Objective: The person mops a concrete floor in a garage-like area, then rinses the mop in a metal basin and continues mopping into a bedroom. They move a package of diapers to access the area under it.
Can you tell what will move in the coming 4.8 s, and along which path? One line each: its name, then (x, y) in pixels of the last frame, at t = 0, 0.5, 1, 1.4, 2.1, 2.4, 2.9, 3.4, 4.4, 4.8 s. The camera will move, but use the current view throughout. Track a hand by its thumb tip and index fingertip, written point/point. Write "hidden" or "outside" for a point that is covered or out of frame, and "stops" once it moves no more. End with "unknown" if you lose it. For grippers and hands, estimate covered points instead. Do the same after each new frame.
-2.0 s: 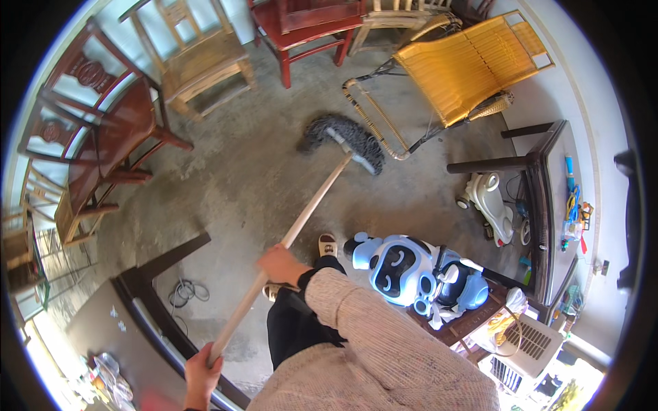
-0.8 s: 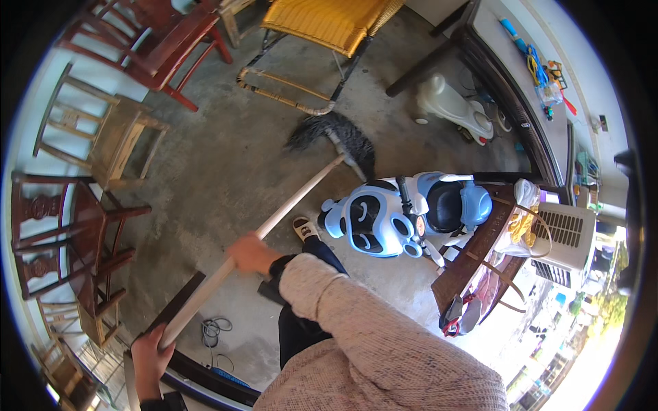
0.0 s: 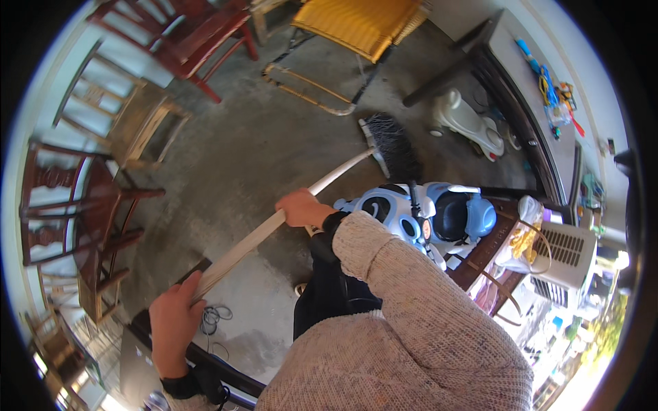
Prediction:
wooden-handled gray string mop: (327, 180) (225, 323) (295, 376) (276, 398) (328, 404) (332, 382) (311, 323) (322, 358) (421, 354) (398, 384)
left hand: (202, 306)/(197, 275) outside outside outside outside outside (367, 408)/(364, 402) outside outside outside
right hand: (289, 218)/(283, 216) (241, 348)/(237, 349) (306, 391)/(302, 391) (288, 397)/(284, 400) outside (363, 410)/outside (333, 341)/(333, 340) (338, 365)/(337, 363) (405, 354)/(401, 354) (386, 387)/(382, 387)

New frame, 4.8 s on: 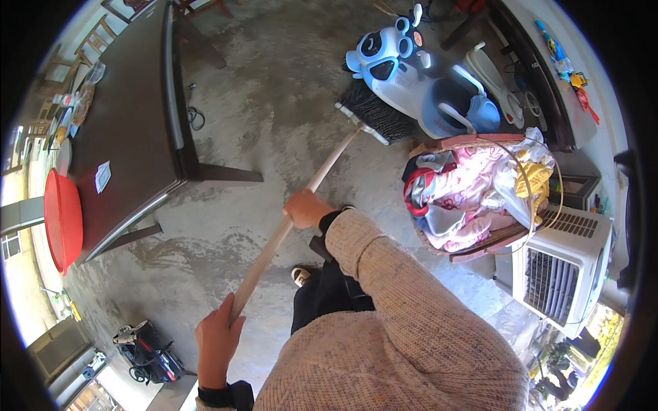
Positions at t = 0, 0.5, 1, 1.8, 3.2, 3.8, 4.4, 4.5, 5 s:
wooden-handled gray string mop: (321, 175) (308, 274) (390, 325) (251, 344) (323, 333) (257, 369) (196, 340) (199, 336) (175, 229)
left hand: (242, 321)/(230, 297) (239, 396)/(231, 376) outside/(275, 396) outside (243, 356)/(243, 345) (193, 406)/(190, 400) outside outside (199, 335)/(198, 325)
right hand: (296, 219)/(291, 217) (283, 301)/(280, 299) (339, 315)/(338, 312) (238, 337)/(237, 335) (337, 314)/(336, 306) (281, 340)/(279, 334) (220, 369)/(220, 370) (221, 367)/(222, 368) (205, 250)/(207, 250)

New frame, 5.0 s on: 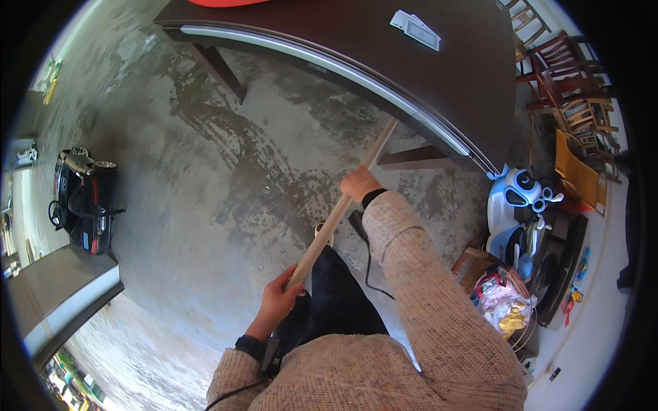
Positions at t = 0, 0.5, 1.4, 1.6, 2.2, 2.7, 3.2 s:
wooden-handled gray string mop: (375, 151) (316, 170) outside outside (390, 401) (310, 410) (174, 396)
left hand: (300, 286)/(295, 267) (199, 292)/(204, 282) outside outside outside outside outside
right hand: (352, 191)/(352, 192) (287, 196)/(285, 187) (231, 379)/(230, 371) (308, 393)/(307, 387) (386, 382)/(390, 379) (270, 382)/(271, 368) (167, 382)/(164, 370)

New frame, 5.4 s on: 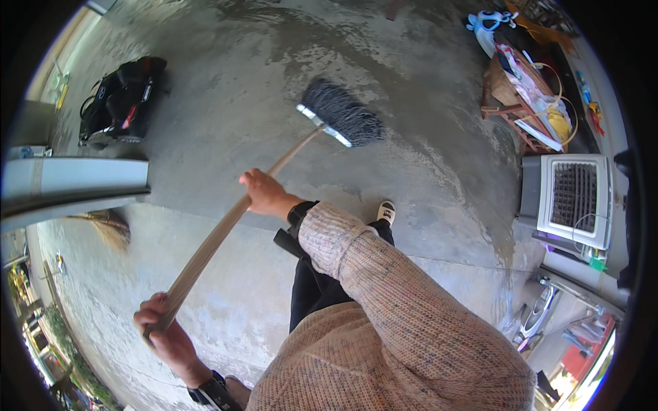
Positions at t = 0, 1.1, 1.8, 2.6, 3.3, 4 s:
wooden-handled gray string mop: (282, 162) (415, 346) (355, 326) (193, 297) (128, 159) (135, 58)
left hand: (151, 341)/(153, 319) (389, 392)/(389, 390) (231, 399)/(232, 399) (223, 398)/(221, 394) (133, 206)/(138, 203) (134, 86)/(136, 88)
right hand: (243, 204)/(242, 186) (414, 323)/(410, 314) (319, 299)/(314, 293) (215, 329)/(217, 328) (156, 196)/(146, 183) (176, 118)/(180, 111)

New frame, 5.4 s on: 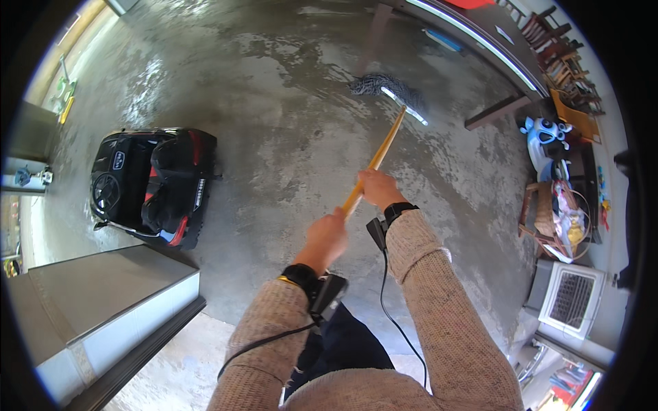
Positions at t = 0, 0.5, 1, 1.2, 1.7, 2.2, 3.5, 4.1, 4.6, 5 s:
wooden-handled gray string mop: (381, 152) (328, 247) (280, 323) (296, 298) (414, 117) (420, 109) (273, 68) (290, 36) (228, 195) (214, 105)
left hand: (339, 234)/(335, 220) (265, 371)/(259, 354) outside outside (379, 184)/(367, 174) (411, 174)/(402, 150) (247, 142)/(237, 136) (256, 81)/(253, 79) (212, 369)/(204, 354) (225, 203)/(213, 200)
right hand: (364, 192)/(361, 182) (293, 306)/(286, 304) outside/(244, 407) (257, 380)/(256, 379) (401, 166)/(396, 157) (400, 136)/(397, 144) (268, 109)/(272, 109) (284, 62)/(287, 67) (230, 261)/(232, 264) (220, 148)/(227, 148)

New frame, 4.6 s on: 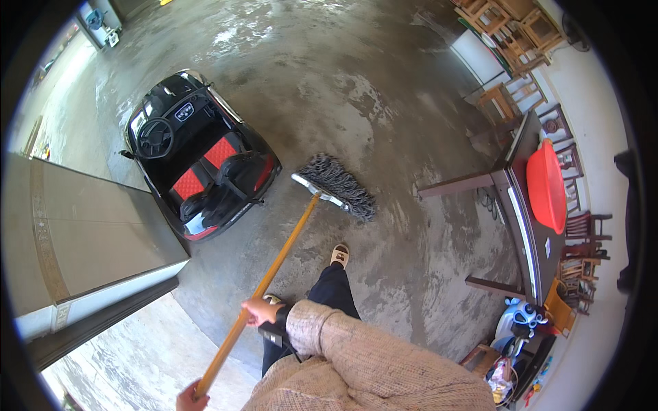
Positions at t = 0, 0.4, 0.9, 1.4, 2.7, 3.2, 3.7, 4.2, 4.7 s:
wooden-handled gray string mop: (278, 262) (315, 170) (361, 101) (288, 210) outside outside outside outside outside
left hand: (212, 397)/(204, 380) (286, 293)/(273, 276) (350, 149)/(343, 143) (215, 328)/(211, 302) outside unknown
right hand: (243, 303)/(242, 305) (293, 210)/(296, 210) (366, 144)/(373, 129) (268, 247)/(264, 246) (195, 384)/(193, 378) outside outside outside outside

